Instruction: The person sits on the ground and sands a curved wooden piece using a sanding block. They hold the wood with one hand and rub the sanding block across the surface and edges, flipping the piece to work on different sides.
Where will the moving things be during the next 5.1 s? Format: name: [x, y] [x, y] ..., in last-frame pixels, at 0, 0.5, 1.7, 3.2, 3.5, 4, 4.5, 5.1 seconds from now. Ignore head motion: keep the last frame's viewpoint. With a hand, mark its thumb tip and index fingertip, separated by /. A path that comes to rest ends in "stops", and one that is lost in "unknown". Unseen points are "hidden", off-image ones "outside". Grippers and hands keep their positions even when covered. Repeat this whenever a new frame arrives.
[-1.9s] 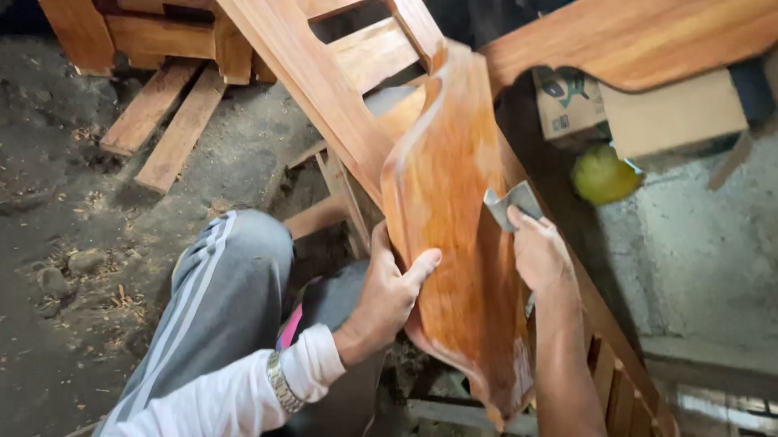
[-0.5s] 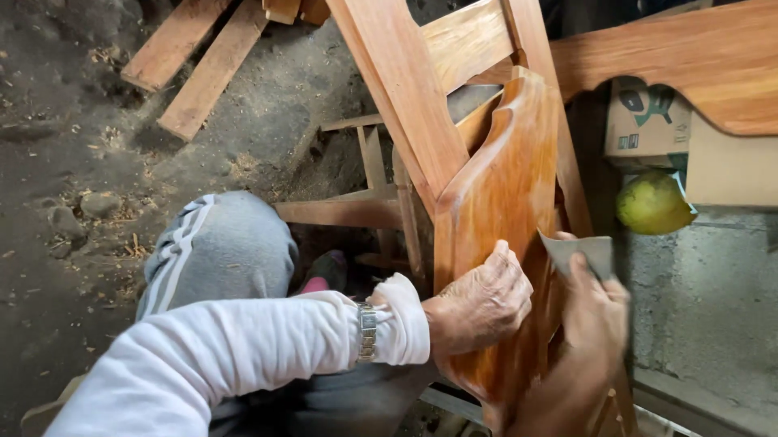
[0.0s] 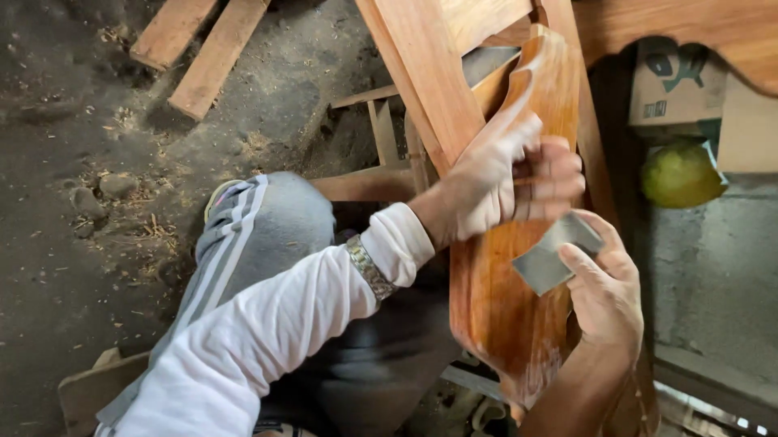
curved varnished wooden piece: [520, 228] [520, 228] [520, 228] [483, 200] [511, 205] [505, 184] [500, 168] [538, 217]
folded gray sandpaper: [556, 254] [540, 241] [532, 247] [554, 226] [593, 150] [519, 123] [522, 125] [504, 145]
left hand: [534, 116]/[567, 148] [412, 63]/[464, 44] [530, 250]/[524, 246] [512, 348]/[514, 295] [456, 352]/[501, 306] [487, 312]/[509, 302] [478, 347]/[533, 313] [514, 192]/[531, 156]
right hand: [567, 247]/[574, 213] [393, 287]/[403, 271] [440, 319]/[432, 312] [534, 232]/[587, 180] [573, 167]/[590, 153] [540, 118]/[518, 107] [546, 142]/[526, 109] [577, 149]/[589, 124]

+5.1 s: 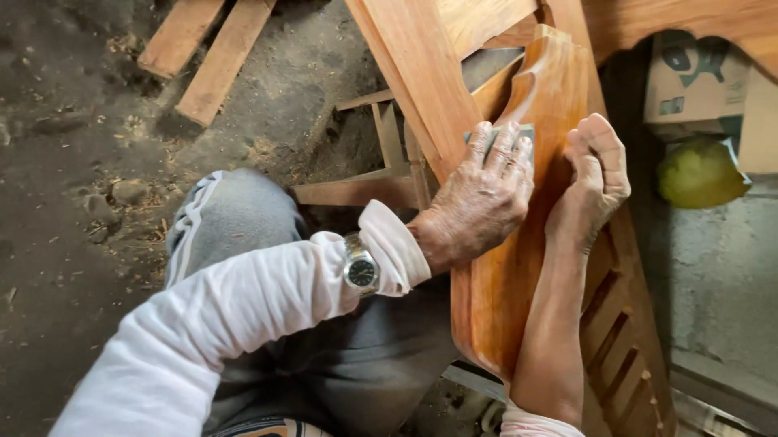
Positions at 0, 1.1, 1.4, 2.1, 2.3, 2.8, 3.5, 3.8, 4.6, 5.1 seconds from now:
curved varnished wooden piece: [532, 218] [544, 215] [544, 215] [533, 216] [529, 219] [533, 214] [530, 210] [529, 211] [517, 219] [510, 216]
folded gray sandpaper: [501, 143] [494, 161] [495, 160] [500, 161] [503, 159] [501, 166] [492, 179] [496, 161] [479, 207] [495, 186]
left hand: [513, 192]/[530, 154] [507, 212]/[517, 180] [508, 208]/[517, 176] [508, 203]/[519, 174] [505, 201]/[517, 174] [516, 207]/[516, 177] [503, 220]/[508, 189] [504, 214]/[516, 178] [488, 263]/[499, 220] [465, 233]/[492, 188]
right hand: [580, 146]/[592, 120] [583, 198]/[581, 198] [578, 198]/[577, 198] [581, 198]/[579, 196] [581, 197]/[578, 196] [580, 204]/[570, 213] [579, 202]/[564, 210] [578, 196]/[571, 197] [561, 203]/[560, 212] [561, 162]/[561, 160]

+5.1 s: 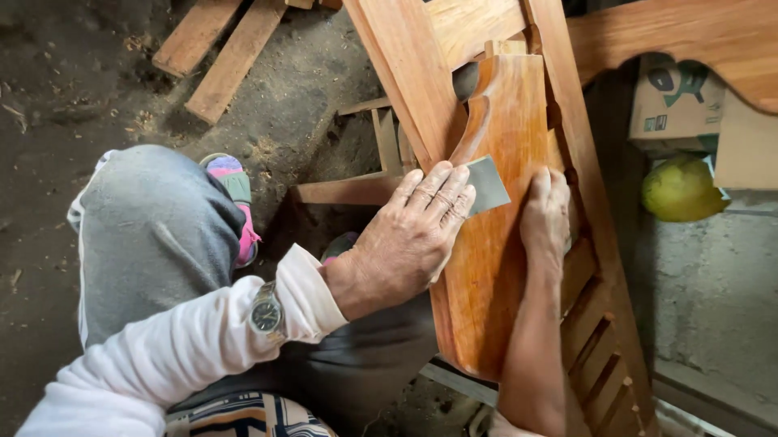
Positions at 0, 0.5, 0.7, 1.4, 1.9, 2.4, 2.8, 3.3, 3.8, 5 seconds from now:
curved varnished wooden piece: [496, 221] [493, 215] [494, 216] [492, 216] [499, 219] [478, 232] [483, 232] [481, 233] [481, 234] [472, 231]
folded gray sandpaper: [477, 188] [470, 188] [468, 194] [487, 131] [485, 165] [439, 131] [430, 216] [451, 200] [450, 199] [440, 196]
left hand: [448, 232]/[473, 190] [442, 203]/[474, 178] [449, 212]/[469, 180] [482, 170]/[496, 131] [479, 197]/[488, 166] [376, 185]/[446, 134] [415, 279]/[441, 238] [430, 255]/[462, 216] [427, 255]/[460, 216] [441, 235]/[446, 209]
right hand: [543, 171]/[544, 169] [542, 162]/[546, 163] [546, 165]/[542, 165] [547, 165]/[539, 167] [544, 165]/[539, 166] [520, 182]/[522, 179] [517, 181]/[519, 181] [515, 184]/[521, 181] stops

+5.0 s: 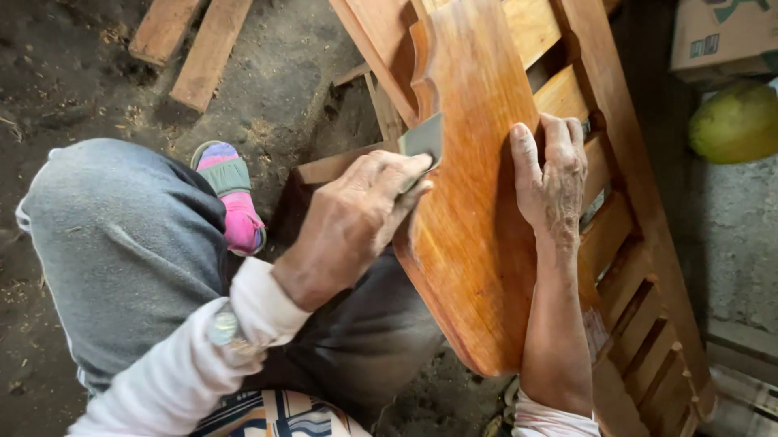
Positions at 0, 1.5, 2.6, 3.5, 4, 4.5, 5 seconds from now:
folded gray sandpaper: [422, 146] [429, 153] [434, 97] [391, 193] [414, 77] [442, 32] [417, 71]
left hand: [428, 193]/[430, 160] [449, 179]/[414, 189] [461, 113]/[430, 131] [400, 209]/[373, 216] [437, 103]/[406, 106] [453, 55]/[438, 44] [448, 90]/[419, 81]

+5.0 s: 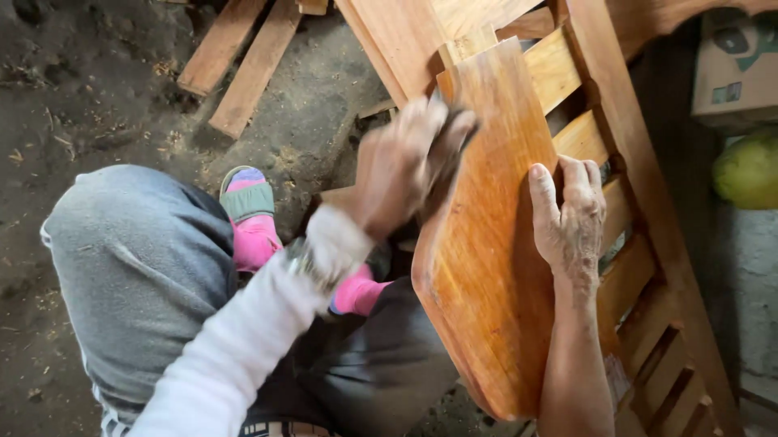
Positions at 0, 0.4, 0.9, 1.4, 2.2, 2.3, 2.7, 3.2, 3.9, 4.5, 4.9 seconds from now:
curved varnished wooden piece: [496, 228] [501, 222] [494, 227] [494, 225] [492, 224] [493, 222] [491, 226] [473, 239] [485, 249] [491, 260] [493, 261]
folded gray sandpaper: [442, 115] [453, 243] [447, 136] [468, 111] [422, 187] [431, 160] [430, 168] [408, 150] [444, 179] [452, 178] [453, 179]
left hand: [471, 133]/[444, 124] [469, 262]/[439, 264] [468, 161]/[454, 130] [494, 114]/[468, 111] [436, 205]/[403, 214] [451, 179]/[421, 181] [449, 191]/[422, 186] [423, 164]/[389, 176] [441, 204]/[446, 200] [454, 207]/[460, 204] [453, 207]/[450, 213]
right hand: [537, 171]/[554, 161] [542, 168]/[556, 161] [541, 171]/[552, 165] [541, 168]/[551, 163] [540, 169]/[551, 161] [541, 167]/[553, 159] [538, 175]/[551, 164] [510, 191]/[526, 173] stops

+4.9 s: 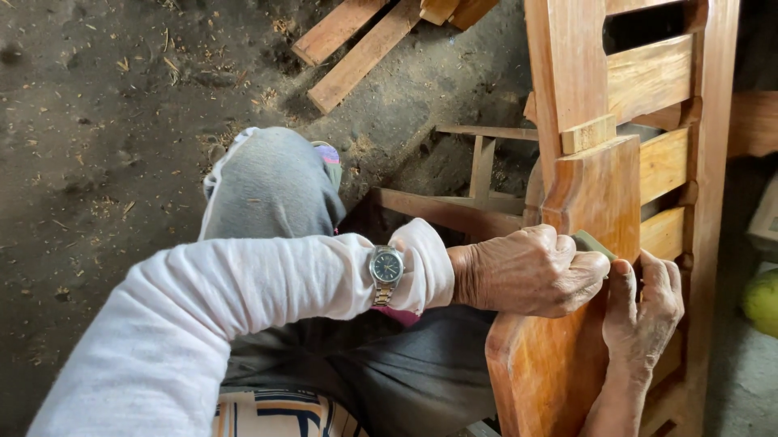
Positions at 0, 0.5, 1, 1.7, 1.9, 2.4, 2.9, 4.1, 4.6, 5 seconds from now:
curved varnished wooden piece: [574, 320] [572, 320] [569, 320] [571, 322] [567, 316] [569, 300] [578, 308] [577, 307] [568, 321] [571, 343]
folded gray sandpaper: [593, 248] [593, 247] [593, 246] [595, 247] [594, 237] [533, 260] [567, 262] [563, 330] [611, 252] [612, 268]
left hand: [588, 273]/[576, 275] [588, 274]/[585, 271] [587, 274]/[580, 272] [590, 270]/[580, 268] [592, 256]/[582, 257] [545, 287]/[512, 288] [551, 344]/[558, 284] [553, 347]/[543, 341] [610, 277]/[599, 274] [614, 289]/[618, 264]

